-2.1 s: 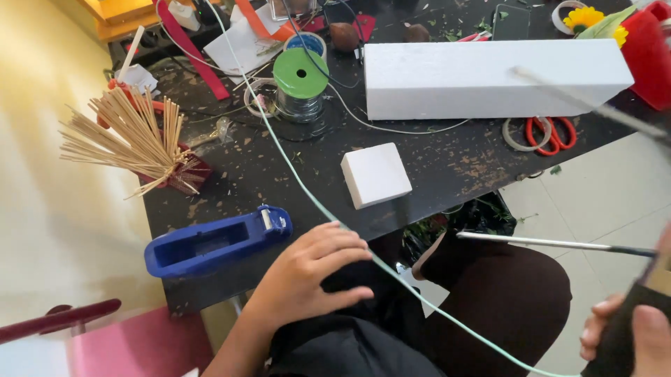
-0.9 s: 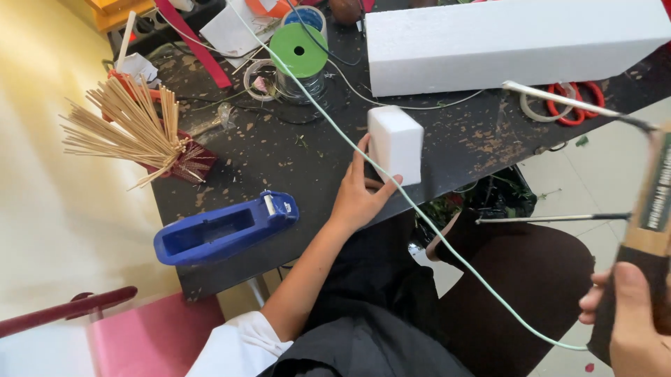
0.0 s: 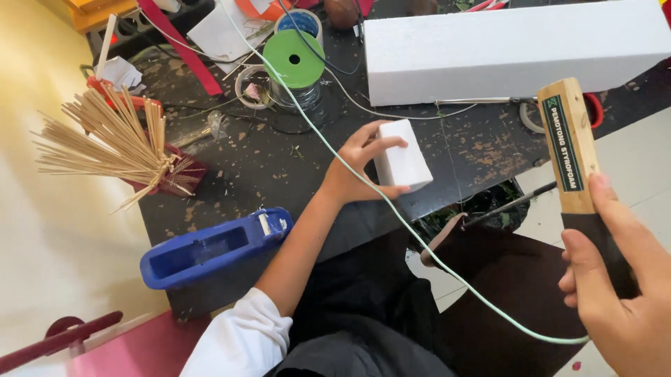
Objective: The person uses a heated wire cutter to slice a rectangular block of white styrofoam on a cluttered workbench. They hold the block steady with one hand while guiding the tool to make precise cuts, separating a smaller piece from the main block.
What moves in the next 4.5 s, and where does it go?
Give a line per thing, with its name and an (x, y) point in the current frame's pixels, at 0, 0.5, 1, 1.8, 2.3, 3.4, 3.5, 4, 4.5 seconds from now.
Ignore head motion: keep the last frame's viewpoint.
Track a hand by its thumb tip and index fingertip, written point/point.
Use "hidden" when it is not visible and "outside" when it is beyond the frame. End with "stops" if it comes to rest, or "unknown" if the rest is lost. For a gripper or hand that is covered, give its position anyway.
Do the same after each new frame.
wooden-handled hot wire cutter: (577, 183) (518, 156) (514, 155) (504, 159) (495, 161) (489, 162) (490, 163) (489, 163) (497, 165)
right hand: (569, 238)/(588, 175) (515, 210)/(530, 153) (515, 211)/(530, 152) (504, 212)/(515, 160) (495, 209)/(503, 165) (491, 208)/(499, 165) (491, 210)/(498, 167) (491, 209)/(497, 168) (498, 219)/(506, 172)

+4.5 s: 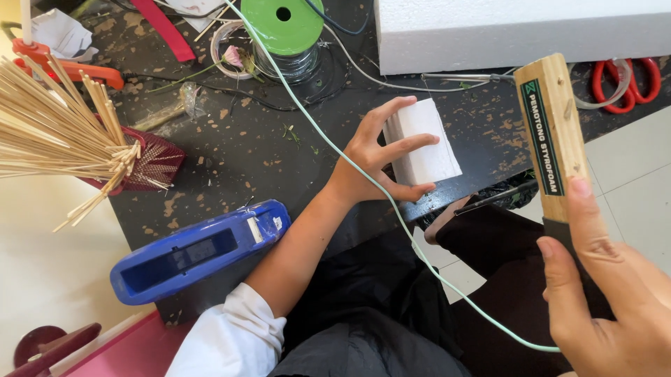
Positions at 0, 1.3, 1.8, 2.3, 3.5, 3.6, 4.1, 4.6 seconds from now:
wooden-handled hot wire cutter: (559, 173) (575, 176) (555, 173) (541, 175) (521, 174) (520, 174) (517, 173) (513, 173)
right hand: (551, 242)/(572, 185) (572, 250)/(592, 178) (554, 246)/(572, 179) (544, 242)/(544, 224) (526, 235)/(530, 183) (526, 235)/(529, 184) (523, 232)/(523, 186) (517, 231)/(520, 186)

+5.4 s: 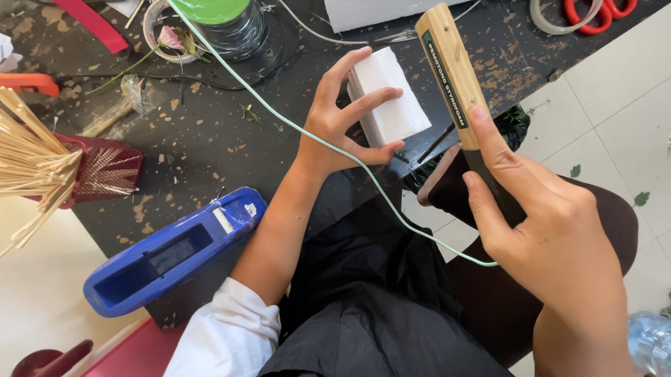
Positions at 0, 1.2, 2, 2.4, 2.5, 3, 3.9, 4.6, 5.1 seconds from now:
wooden-handled hot wire cutter: (468, 113) (455, 115) (464, 114) (456, 110) (456, 109) (453, 108) stops
right hand: (480, 176)/(473, 117) (468, 174)/(458, 121) (477, 172)/(476, 156) (471, 168)/(466, 123) (470, 167)/(465, 120) (467, 168)/(462, 115) (465, 168)/(457, 115) stops

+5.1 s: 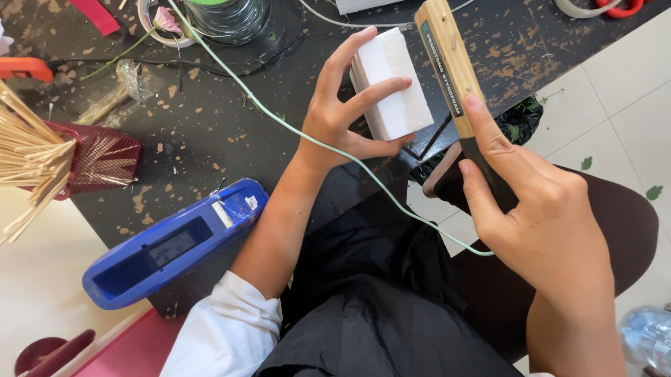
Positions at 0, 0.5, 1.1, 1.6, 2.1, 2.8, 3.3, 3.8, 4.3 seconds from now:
small white styrofoam block: (390, 84) (390, 84) (364, 84) (368, 113) (377, 122) (389, 107) (371, 94) (383, 84) (385, 82)
wooden-handled hot wire cutter: (461, 101) (462, 100) (467, 95) (635, 78) (510, 78) (562, 45) (627, 22) (662, 215) (546, 53)
left hand: (415, 128)/(405, 81) (414, 129)/(404, 82) (367, 124)/(357, 57) (313, 112)/(354, 55) (334, 125)/(368, 66) (374, 124)/(372, 59) (395, 108)/(364, 47) (371, 84)/(344, 32) (363, 69)/(356, 50)
right hand: (475, 165)/(467, 107) (475, 165)/(467, 108) (484, 160)/(485, 143) (444, 175)/(461, 159) (404, 173)/(401, 165) (418, 167)/(446, 137) (536, 115)/(521, 87) outside/(648, 142) (561, 151)/(570, 39)

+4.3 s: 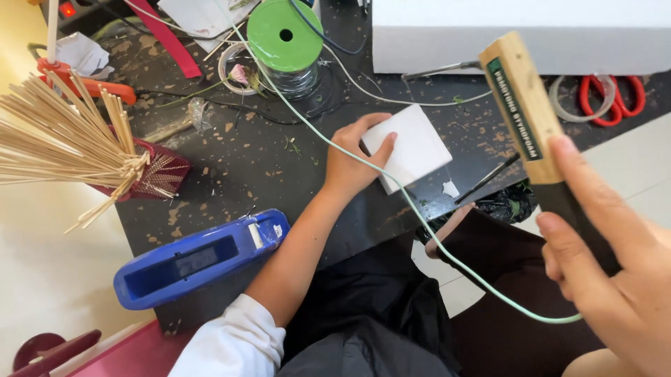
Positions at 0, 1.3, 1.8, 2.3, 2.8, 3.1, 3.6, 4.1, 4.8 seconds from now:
wooden-handled hot wire cutter: (540, 147) (491, 140) (487, 139) (488, 139) (480, 137) (477, 137) (466, 142) stops
left hand: (392, 135)/(388, 120) (367, 123)/(359, 112) (376, 123)/(359, 111) (378, 125)/(368, 113) (377, 126)/(370, 115) stops
right hand: (551, 220)/(557, 140) (514, 210)/(501, 138) (509, 208)/(497, 136) (510, 207)/(498, 135) (503, 203)/(494, 135) (501, 202)/(491, 135) (489, 196)/(475, 139) (485, 195)/(476, 146) (484, 199)/(473, 149)

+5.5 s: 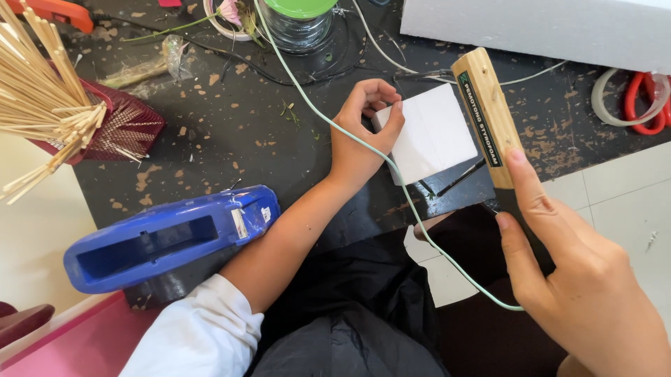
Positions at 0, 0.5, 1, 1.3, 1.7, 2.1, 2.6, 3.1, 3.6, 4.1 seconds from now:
left hand: (398, 106)/(394, 95) (397, 106)/(393, 95) (397, 106)/(395, 95) (398, 106)/(394, 95) (423, 130)/(410, 97) (412, 199)/(402, 93) (425, 186)/(398, 98) stops
right hand: (509, 221)/(515, 162) (502, 225)/(506, 166) (498, 224)/(501, 171) (504, 225)/(506, 170) (503, 227)/(509, 168) (502, 228)/(510, 161) stops

